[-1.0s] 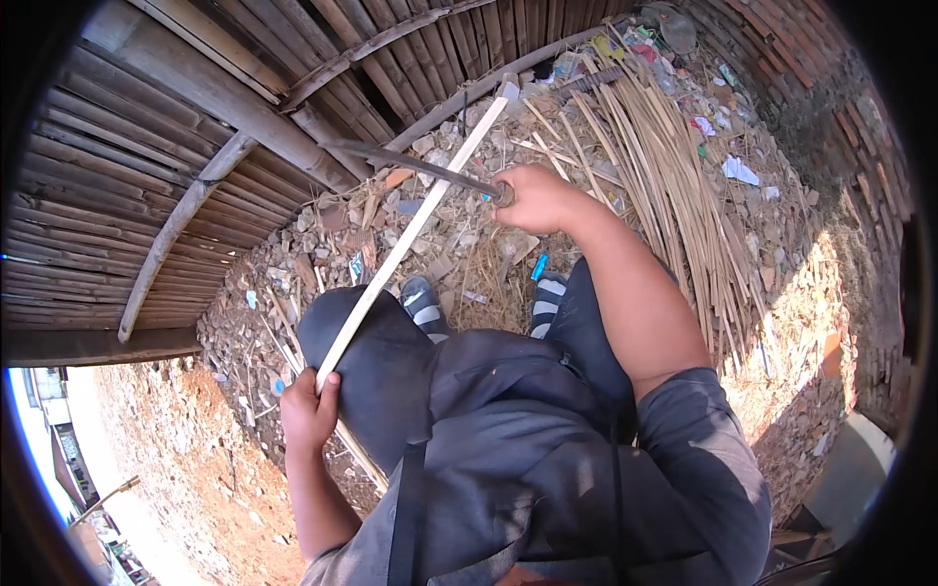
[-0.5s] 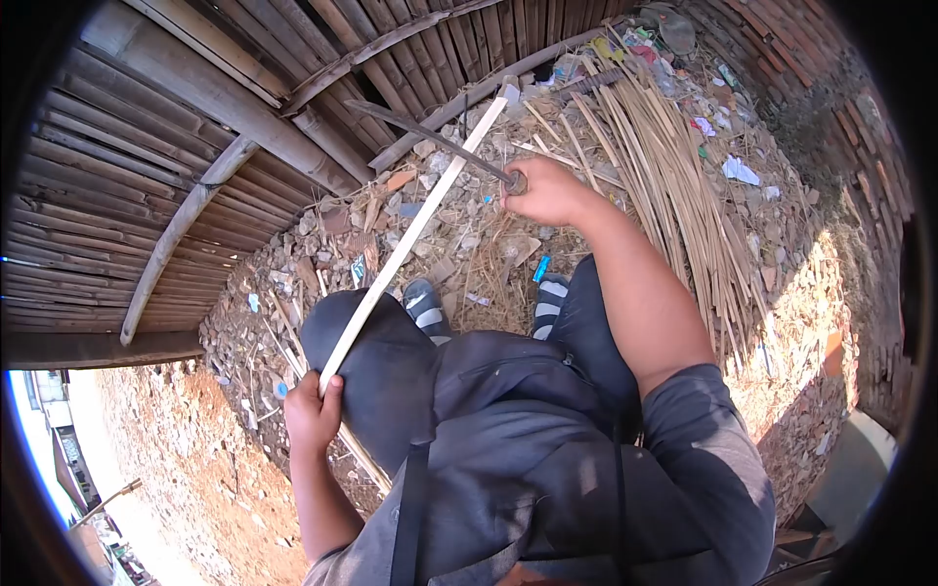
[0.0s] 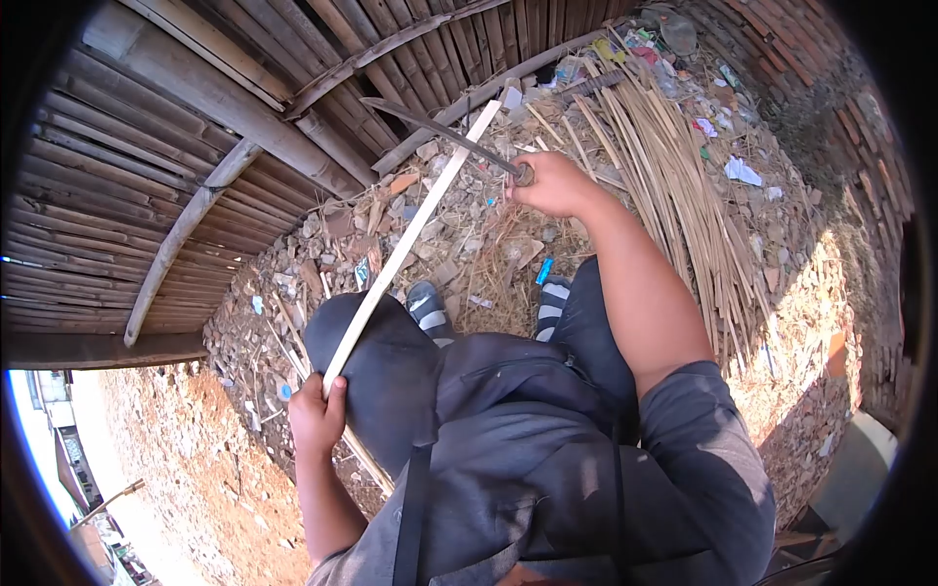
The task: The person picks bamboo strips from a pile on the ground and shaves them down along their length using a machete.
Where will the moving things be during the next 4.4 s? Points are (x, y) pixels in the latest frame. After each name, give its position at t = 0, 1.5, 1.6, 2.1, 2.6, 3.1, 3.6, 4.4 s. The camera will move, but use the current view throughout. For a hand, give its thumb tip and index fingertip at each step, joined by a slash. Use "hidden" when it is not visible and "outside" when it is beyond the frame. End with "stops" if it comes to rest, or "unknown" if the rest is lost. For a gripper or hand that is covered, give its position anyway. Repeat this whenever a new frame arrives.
machete: (460, 139) (450, 143) (432, 177) (440, 165) (439, 163) (419, 196) (444, 145) (441, 171)
right hand: (511, 194)/(513, 176) (507, 200)/(508, 177) (498, 220)/(497, 196) (507, 208)/(502, 185) (507, 208)/(504, 186) (499, 229)/(486, 203) (510, 194)/(513, 170) (499, 215)/(497, 188)

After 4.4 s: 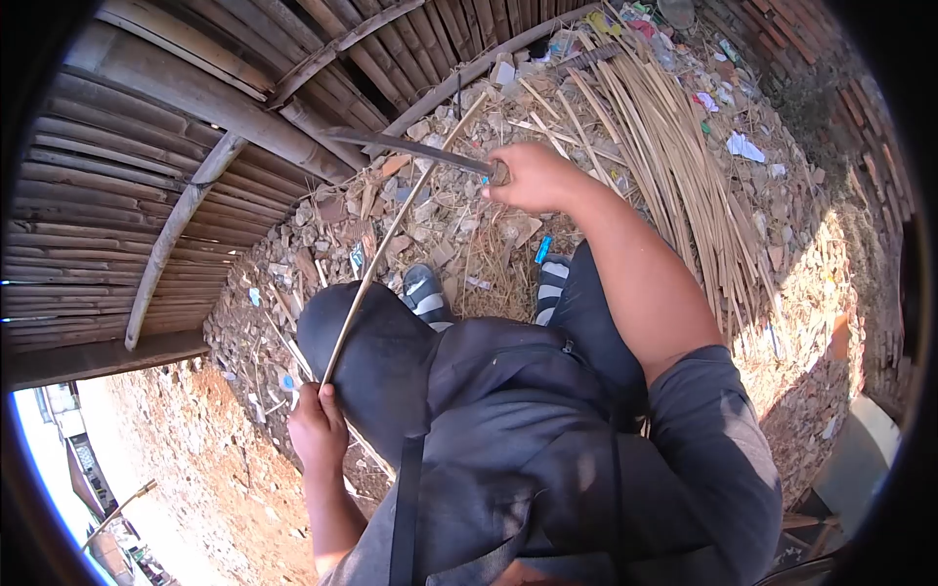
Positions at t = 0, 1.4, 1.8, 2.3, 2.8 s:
bamboo strip: (391, 231) (373, 220) (379, 215) (382, 214) (400, 220)
machete: (428, 152) (398, 179) (390, 228) (394, 220) (389, 227)
right hand: (491, 196)/(488, 167) (471, 213)/(471, 192) (464, 232)/(461, 215) (474, 227)/(467, 206) (464, 231)/(462, 209)

